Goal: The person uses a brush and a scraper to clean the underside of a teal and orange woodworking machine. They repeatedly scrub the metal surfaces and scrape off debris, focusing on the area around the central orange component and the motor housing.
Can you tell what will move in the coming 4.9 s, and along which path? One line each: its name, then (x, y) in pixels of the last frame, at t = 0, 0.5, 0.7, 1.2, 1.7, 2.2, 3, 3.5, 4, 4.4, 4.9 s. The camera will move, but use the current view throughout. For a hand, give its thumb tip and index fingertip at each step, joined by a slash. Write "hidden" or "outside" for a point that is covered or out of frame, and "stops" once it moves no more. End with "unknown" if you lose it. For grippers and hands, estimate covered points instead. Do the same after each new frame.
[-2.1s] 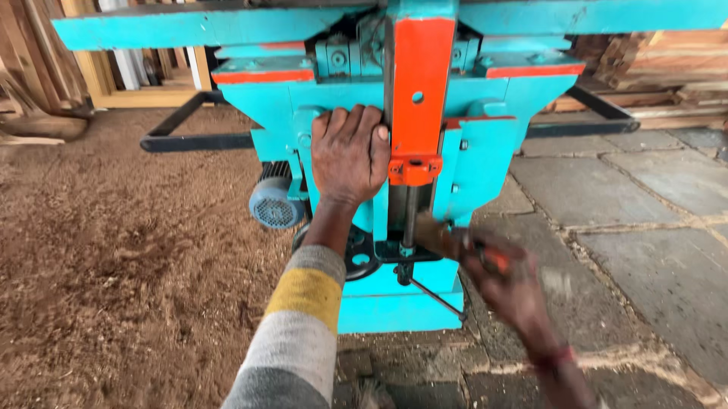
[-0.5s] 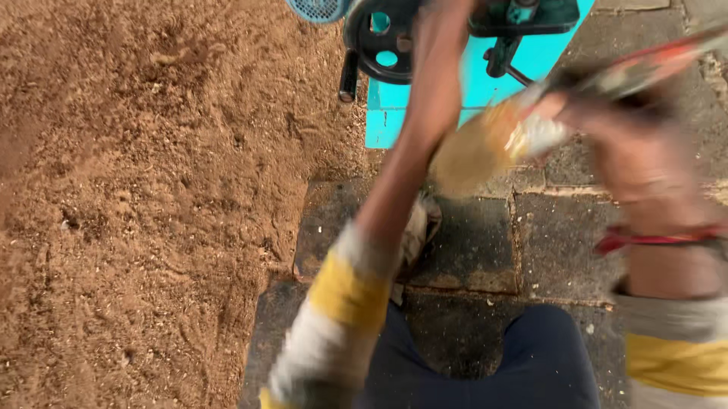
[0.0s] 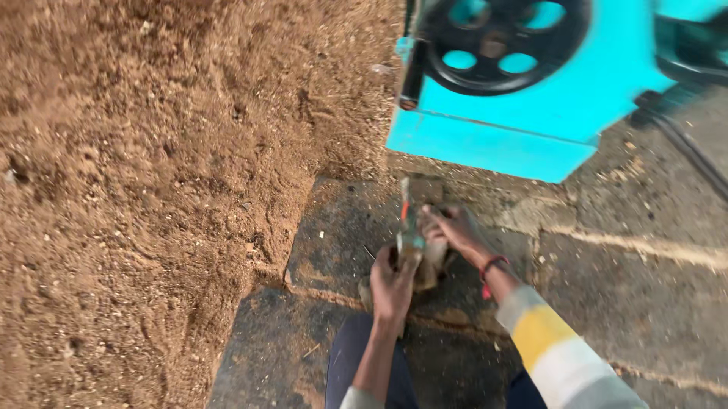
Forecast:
paintbrush with worn orange handle: (408, 233) (377, 236) (372, 223) (385, 211) (444, 205) (587, 192) (622, 166) outside outside outside outside
reddish-brown piece of sandpaper: (427, 193) (431, 188) (416, 218) (443, 211) (529, 212) outside outside outside hidden hidden hidden
left hand: (418, 255)/(408, 243) (381, 249)/(376, 245) (388, 229)/(380, 225) (416, 217)/(402, 206) (494, 225)/(473, 206) (640, 221)/(633, 203) (697, 219)/(672, 195) outside unknown
right hand: (429, 211)/(429, 212) (431, 182)/(436, 177) (424, 199)/(425, 196) (475, 223)/(474, 229) (592, 221)/(570, 173) outside (714, 268)/(708, 232) outside unknown

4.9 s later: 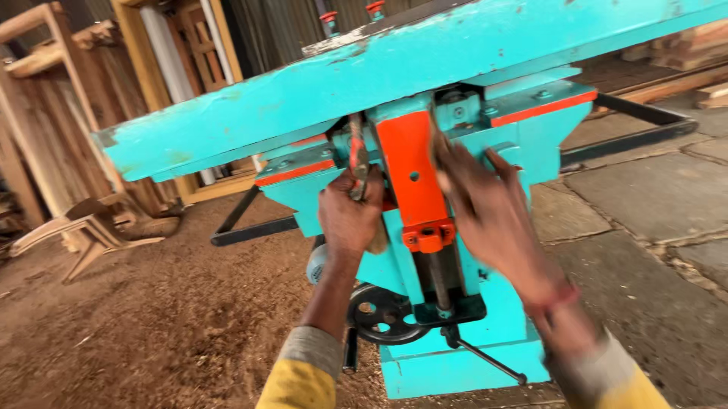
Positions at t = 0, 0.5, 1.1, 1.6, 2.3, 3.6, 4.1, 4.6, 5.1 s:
paintbrush with worn orange handle: (359, 178) (352, 180) (346, 200) (357, 197) (358, 189) (413, 321) (412, 365) (439, 391) (443, 365)
reddish-brown piece of sandpaper: (436, 150) (430, 156) (433, 138) (436, 123) (430, 144) (488, 313) (503, 358) (525, 375) (531, 370)
left hand: (375, 172)/(371, 186) (367, 175)/(360, 176) (363, 192)/(359, 187) (373, 192)/(360, 184) (370, 179)/(360, 177) (467, 328)/(459, 316) (476, 377)/(435, 347) outside/(487, 372) (512, 403)/(498, 376)
right hand: (445, 179)/(437, 141) (431, 178)/(431, 138) (432, 149)/(440, 162) (432, 151)/(435, 124) (424, 150)/(425, 113) (509, 328)/(508, 254) (545, 394)/(528, 308) (546, 392)/(541, 360) (543, 371)/(535, 330)

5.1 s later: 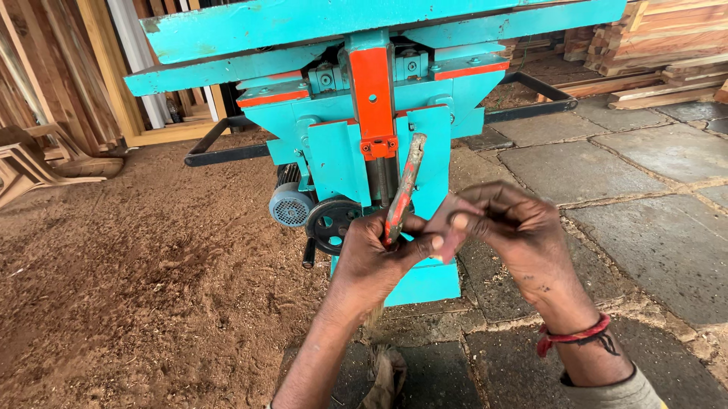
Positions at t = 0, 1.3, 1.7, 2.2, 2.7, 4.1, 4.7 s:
paintbrush with worn orange handle: (394, 225) (408, 223) (411, 224) (374, 200) (304, 116) (314, 112) (311, 114)
reddish-brown piece of sandpaper: (452, 225) (456, 223) (462, 208) (455, 176) (402, 110) (401, 83) (393, 59)
left hand: (437, 244)/(430, 233) (445, 232)/(439, 230) (451, 229)/(447, 224) (398, 194)/(402, 197) (328, 82)/(313, 101) (346, 91)/(326, 101) (345, 91)/(325, 100)
right hand: (458, 223)/(457, 201) (464, 211)/(468, 205) (466, 203)/(467, 192) (449, 182)/(447, 169) (397, 111)/(399, 90) (400, 98)/(399, 77) (389, 87)/(391, 60)

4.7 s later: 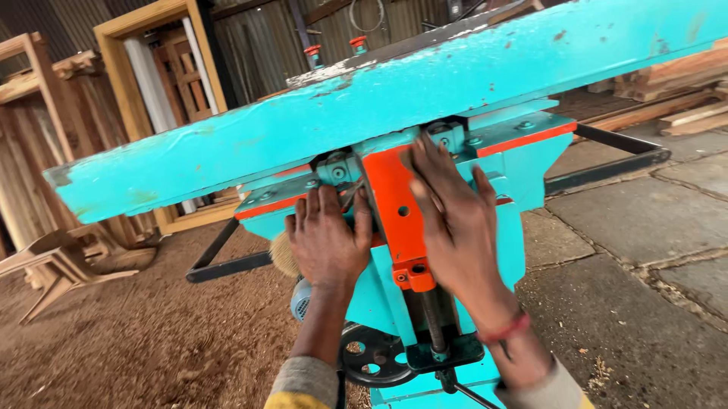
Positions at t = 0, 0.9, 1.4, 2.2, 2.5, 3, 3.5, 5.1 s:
reddish-brown piece of sandpaper: (419, 157) (419, 141) (429, 186) (422, 162) (426, 162) (435, 187) (436, 161) (440, 202)
right hand: (419, 194)/(417, 157) (432, 180)/(427, 143) (431, 206)/(429, 171) (424, 197)/(425, 161) (427, 194)/(429, 158) (430, 202)/(435, 164) (421, 164)/(423, 134) (421, 200)/(429, 204)

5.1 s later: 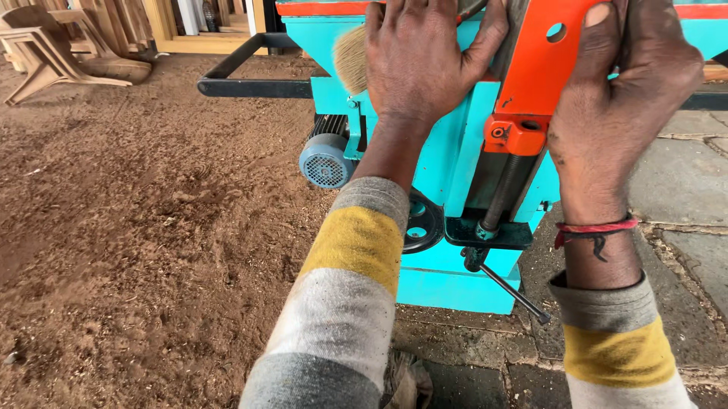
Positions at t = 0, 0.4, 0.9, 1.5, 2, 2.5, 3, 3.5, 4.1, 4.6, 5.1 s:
reddish-brown piece of sandpaper: (621, 28) (615, 26) outside outside outside outside outside outside outside (610, 2) outside
right hand: (602, 14)/(591, 36) (607, 46)/(612, 10) outside outside (614, 10)/outside outside outside outside outside (609, 9)/outside outside

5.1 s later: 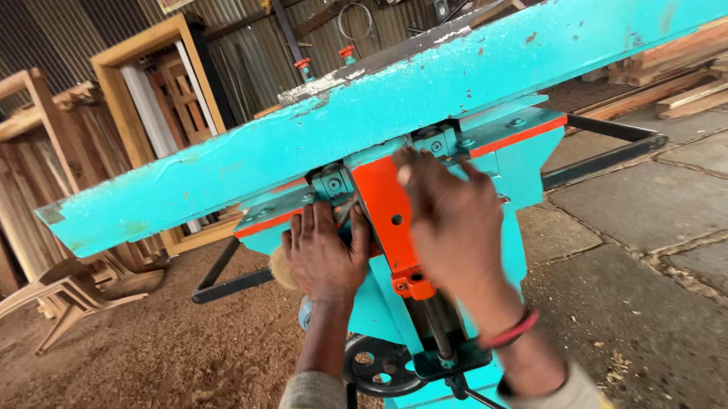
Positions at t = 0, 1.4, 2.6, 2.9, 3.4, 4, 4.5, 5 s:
reddish-brown piece of sandpaper: (404, 159) (431, 195) (410, 160) (413, 168) (420, 206) (410, 157) (428, 226) (416, 162)
right hand: (423, 181)/(413, 160) (423, 220)/(420, 204) (410, 191)/(410, 158) (410, 197)/(409, 159) (411, 206)/(418, 174) (412, 182)/(415, 151) (419, 224)/(423, 184) (415, 190)/(417, 156)

